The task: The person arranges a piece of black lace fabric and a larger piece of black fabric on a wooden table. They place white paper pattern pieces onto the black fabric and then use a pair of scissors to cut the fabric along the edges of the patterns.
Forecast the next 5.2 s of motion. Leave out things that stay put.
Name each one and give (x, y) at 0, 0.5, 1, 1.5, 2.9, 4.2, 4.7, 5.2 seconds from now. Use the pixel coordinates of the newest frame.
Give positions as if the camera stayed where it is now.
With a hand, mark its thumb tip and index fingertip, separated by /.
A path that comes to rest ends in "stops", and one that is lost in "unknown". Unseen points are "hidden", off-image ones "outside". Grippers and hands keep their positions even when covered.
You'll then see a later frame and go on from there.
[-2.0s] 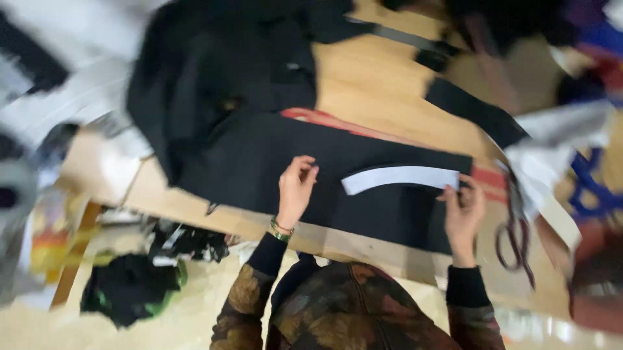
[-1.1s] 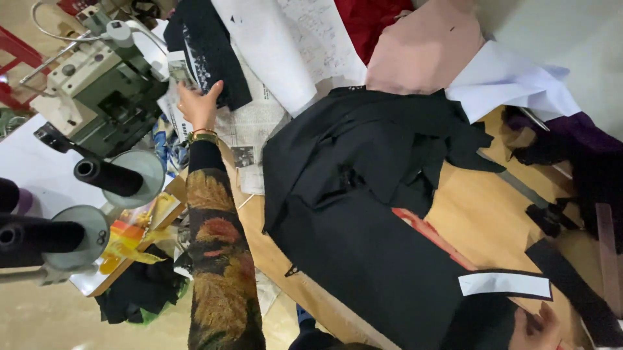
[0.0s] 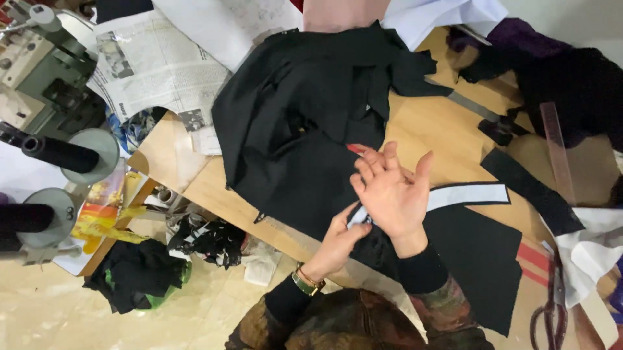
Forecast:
long curved white-and-black pattern strip: (360, 217) (387, 238) (361, 219) (365, 202) (429, 230) stops
black lace piece: (376, 247) (384, 240) (381, 215) (411, 193) (383, 211) (374, 245) (398, 202) (373, 188)
left hand: (369, 226)/(371, 205) (378, 238)/(377, 223) (344, 192)/(333, 194) (292, 193)/(288, 191) (382, 235)/(370, 220) (376, 232)/(377, 230) (374, 199)/(385, 186) (387, 203)/(395, 187)
right hand: (434, 157)/(391, 144) (480, 175)/(440, 159) (402, 194)/(402, 188) (434, 188)/(439, 183) (364, 207)/(357, 196) (387, 184)/(379, 164) (405, 183)/(402, 177) (355, 209)/(368, 173)

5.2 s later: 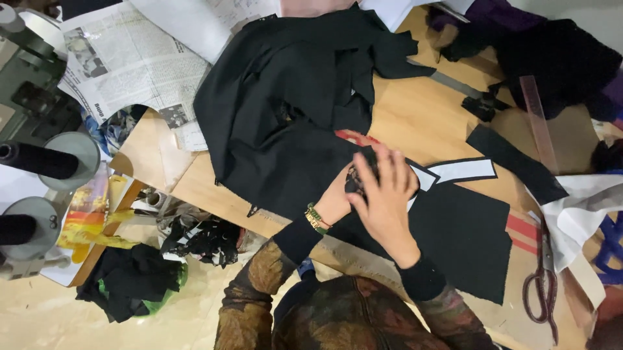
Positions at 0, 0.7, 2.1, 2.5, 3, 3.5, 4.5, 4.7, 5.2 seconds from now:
long curved white-and-black pattern strip: (417, 185) (417, 185) (417, 185) (417, 185) (407, 209) (415, 227) (446, 258) (489, 270) (441, 224)
black lace piece: (362, 173) (355, 167) (394, 192) (358, 223) (429, 98) stops
left hand: (377, 186)/(384, 170) (388, 182)/(396, 167) (371, 207)/(374, 176) (368, 209)/(365, 201) (390, 218)/(398, 193) (369, 206)/(368, 201) (402, 224)/(406, 218) (475, 267)/(466, 226) (376, 213)/(364, 203)
right hand: (345, 193)/(355, 156) (318, 209)/(315, 201) (413, 172)/(400, 170) (357, 226)/(355, 200) (427, 177)/(407, 159) (465, 254)/(484, 254) (480, 262)/(490, 228) (453, 254)/(455, 248) (513, 254)/(519, 262)

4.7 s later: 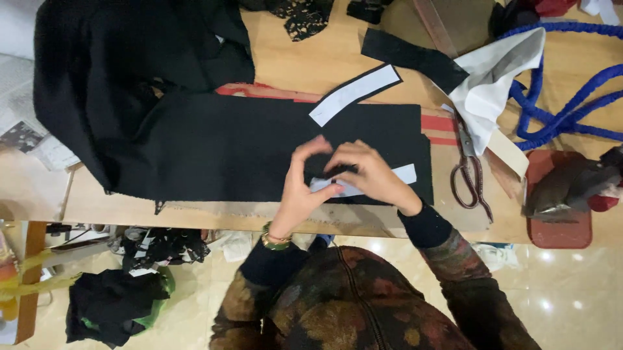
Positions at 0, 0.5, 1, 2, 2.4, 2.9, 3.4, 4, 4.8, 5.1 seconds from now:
long curved white-and-black pattern strip: (352, 185) (324, 150) (334, 164) (354, 190) (368, 180) (327, 185) stops
left hand: (344, 186)/(325, 147) (259, 165)/(251, 158) (266, 168)/(253, 163) (345, 220)/(321, 152) (278, 184)/(280, 178) (242, 170)/(231, 154) (239, 163)/(219, 145) (291, 207)/(294, 178) (326, 113)/(308, 99) (341, 101)/(332, 97)
right hand: (328, 180)/(327, 173) (408, 154)/(418, 160) (412, 185)/(425, 194) (332, 187)/(333, 179) (416, 159)/(431, 154) (410, 180)/(415, 186) (409, 179)/(418, 182) (361, 194)/(369, 169) (379, 171)/(390, 147) (365, 166)/(368, 143)

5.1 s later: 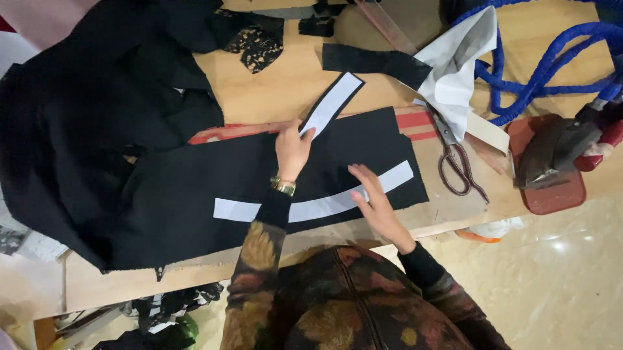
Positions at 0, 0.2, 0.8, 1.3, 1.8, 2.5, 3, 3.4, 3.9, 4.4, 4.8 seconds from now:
short curved white-and-black pattern strip: (330, 104) (328, 129) (350, 159) (355, 166) stops
short curved white-and-black pattern strip: (379, 62) (379, 62) (379, 62) (379, 62) (379, 62) (290, 179) (255, 185) (247, 179) stops
left hand: (314, 128)/(304, 125) (340, 147)/(338, 144) (318, 166)/(311, 167) (321, 177)/(312, 189) (301, 179)/(286, 181) (263, 172)/(295, 170) (208, 189)/(203, 188) (175, 178)/(180, 173) (194, 189)/(180, 175) (192, 187)/(163, 172) (219, 204)/(208, 194)
right hand: (352, 193)/(349, 170) (351, 171)/(351, 155) (393, 144)/(403, 152) (395, 145)/(403, 145) (403, 111)/(416, 88) (291, 215)/(299, 216) (284, 195)/(287, 197) (290, 192)/(280, 187) (318, 203)/(313, 195) (307, 209)/(301, 202) (322, 222)/(318, 214)

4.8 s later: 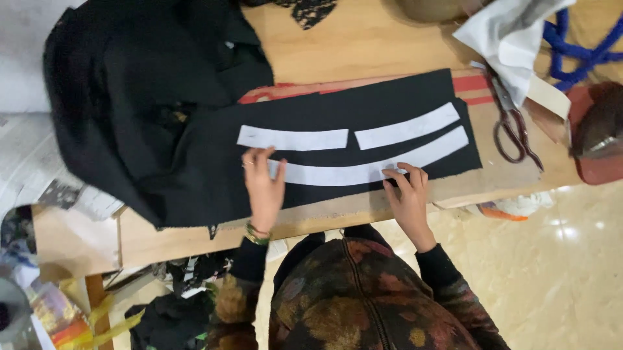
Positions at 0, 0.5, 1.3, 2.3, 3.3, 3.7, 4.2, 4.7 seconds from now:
large dark-red-handled scissors: (508, 119) (508, 119) (508, 119) (517, 114) (543, 142) (579, 171) (578, 149) (594, 113)
left hand: (283, 160)/(274, 148) (396, 189)/(398, 173) (432, 142)/(413, 137) (341, 148)/(332, 139) (429, 174)/(420, 163) (439, 177)/(430, 167) (468, 179)/(468, 161) (513, 162)/(506, 152)
right hand: (385, 182)/(383, 173) (500, 170)/(512, 160) (541, 147)/(556, 121) (534, 147)/(548, 121) (567, 169)/(584, 149) (590, 210)/(585, 185) outside/(589, 166) outside/(597, 119)

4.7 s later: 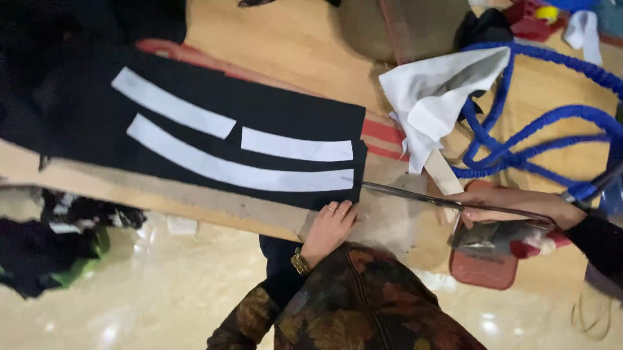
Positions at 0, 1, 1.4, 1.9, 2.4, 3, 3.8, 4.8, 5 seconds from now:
large dark-red-handled scissors: (443, 202) (407, 191) (405, 190) (401, 200) (382, 199) (358, 205) (324, 208) (279, 219) (278, 216)
left hand: (358, 219)/(355, 207) (355, 217)/(353, 213) (354, 219)/(351, 213) (353, 219)/(351, 214) (354, 218)/(350, 218) (350, 220)/(347, 220) (344, 235)/(344, 233) (322, 256)/(321, 255) (299, 251)/(301, 242)
right hand: (460, 218)/(431, 206) (418, 200)/(394, 191) (416, 198)/(398, 188) (413, 204)/(407, 216) (383, 203)/(370, 200) (356, 213)/(349, 203) (321, 213)/(322, 203) (264, 220)/(277, 220) (266, 220)/(279, 215)

